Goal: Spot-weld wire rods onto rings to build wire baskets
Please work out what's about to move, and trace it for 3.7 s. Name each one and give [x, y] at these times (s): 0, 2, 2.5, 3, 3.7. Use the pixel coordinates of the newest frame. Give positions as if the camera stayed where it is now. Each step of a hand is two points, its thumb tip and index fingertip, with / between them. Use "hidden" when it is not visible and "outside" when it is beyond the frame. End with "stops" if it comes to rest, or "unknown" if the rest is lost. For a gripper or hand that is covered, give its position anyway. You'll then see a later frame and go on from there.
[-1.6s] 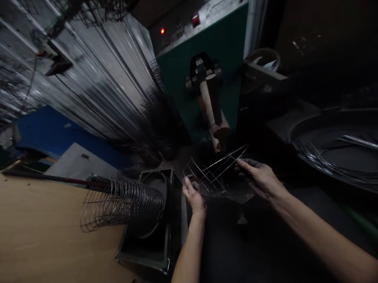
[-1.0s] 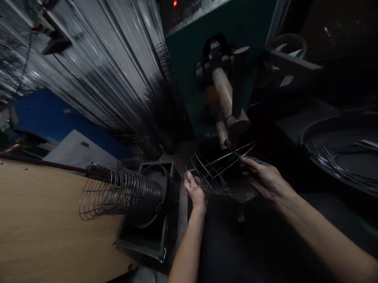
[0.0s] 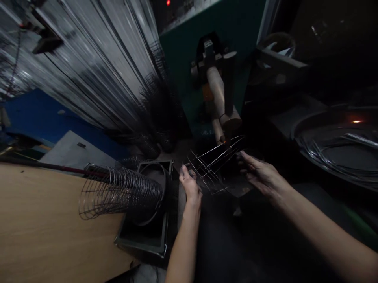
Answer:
curved wire basket frame: [210, 165] [231, 175] [213, 170] stops
left hand: [183, 164]/[187, 164] [200, 169]/[204, 171] [186, 173]/[191, 174] [185, 165]/[190, 167] [185, 160]/[189, 162]

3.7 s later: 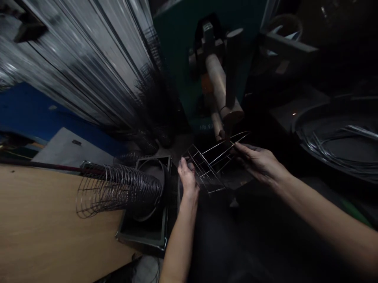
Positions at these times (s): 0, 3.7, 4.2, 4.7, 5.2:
curved wire basket frame: [211, 164] [262, 189] [274, 197] [322, 238] [322, 238]
left hand: [184, 156]/[188, 158] [231, 189]/[224, 176] [248, 189]/[240, 176] outside [267, 161]/[268, 160]
right hand: [235, 144]/[236, 145] [350, 153]/[346, 157] unknown

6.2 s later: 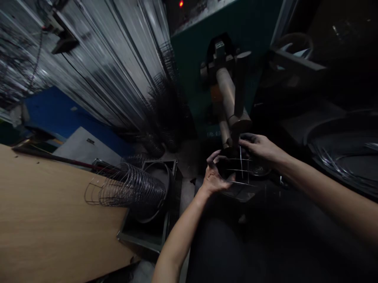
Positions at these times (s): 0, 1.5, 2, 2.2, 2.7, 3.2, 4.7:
curved wire basket frame: [239, 171] [242, 164] [242, 164] [242, 164] [242, 164] [242, 164] [233, 164]
thin bent wire rod: hidden hidden hidden hidden outside [327, 132] hidden
right hand: [234, 141]/[233, 139] [305, 135]/[302, 134] unknown

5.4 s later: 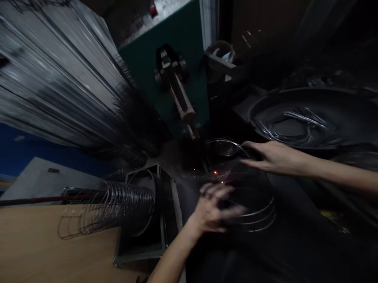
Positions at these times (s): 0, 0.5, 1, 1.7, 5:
curved wire basket frame: [242, 189] [233, 196] [235, 193] [236, 187] [203, 151]
left hand: [234, 216]/[233, 196] [239, 164]/[247, 163] [228, 159]/[228, 162] [227, 156]/[221, 162] [194, 154]/[185, 145]
right hand: [240, 161]/[241, 152] [211, 148]/[205, 149] [216, 153]/[206, 141] [226, 145]/[220, 142] [193, 119]/[201, 123]

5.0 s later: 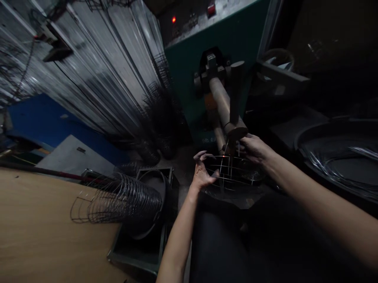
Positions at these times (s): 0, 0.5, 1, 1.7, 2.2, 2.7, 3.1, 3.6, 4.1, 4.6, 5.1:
curved wire basket frame: [232, 171] [229, 169] [231, 172] [300, 226] [301, 223] [310, 237] outside outside outside [275, 269] [272, 249]
right hand: [230, 132]/[238, 137] [223, 134]/[232, 135] [226, 131]/[236, 133] [278, 176]/[280, 182] [295, 167]/[291, 172] [319, 261]/[289, 248] [363, 234]/[315, 209] [292, 223]/[272, 203] [276, 210]/[257, 193] [254, 171]/[241, 162] [247, 160]/[239, 155]

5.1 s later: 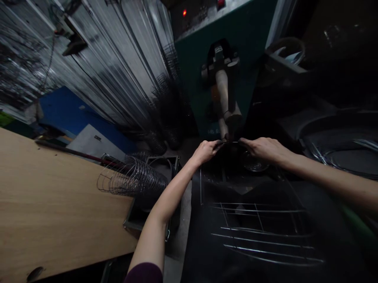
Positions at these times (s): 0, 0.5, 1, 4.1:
curved wire basket frame: [257, 214] [258, 213] [252, 208] hidden
left hand: [222, 145]/[224, 145] [224, 143]/[227, 142] [222, 142]/[221, 147] [199, 159]/[202, 157]
right hand: [245, 146]/[239, 142] [244, 145]/[239, 140] [239, 142]/[239, 141] [296, 170]/[289, 175]

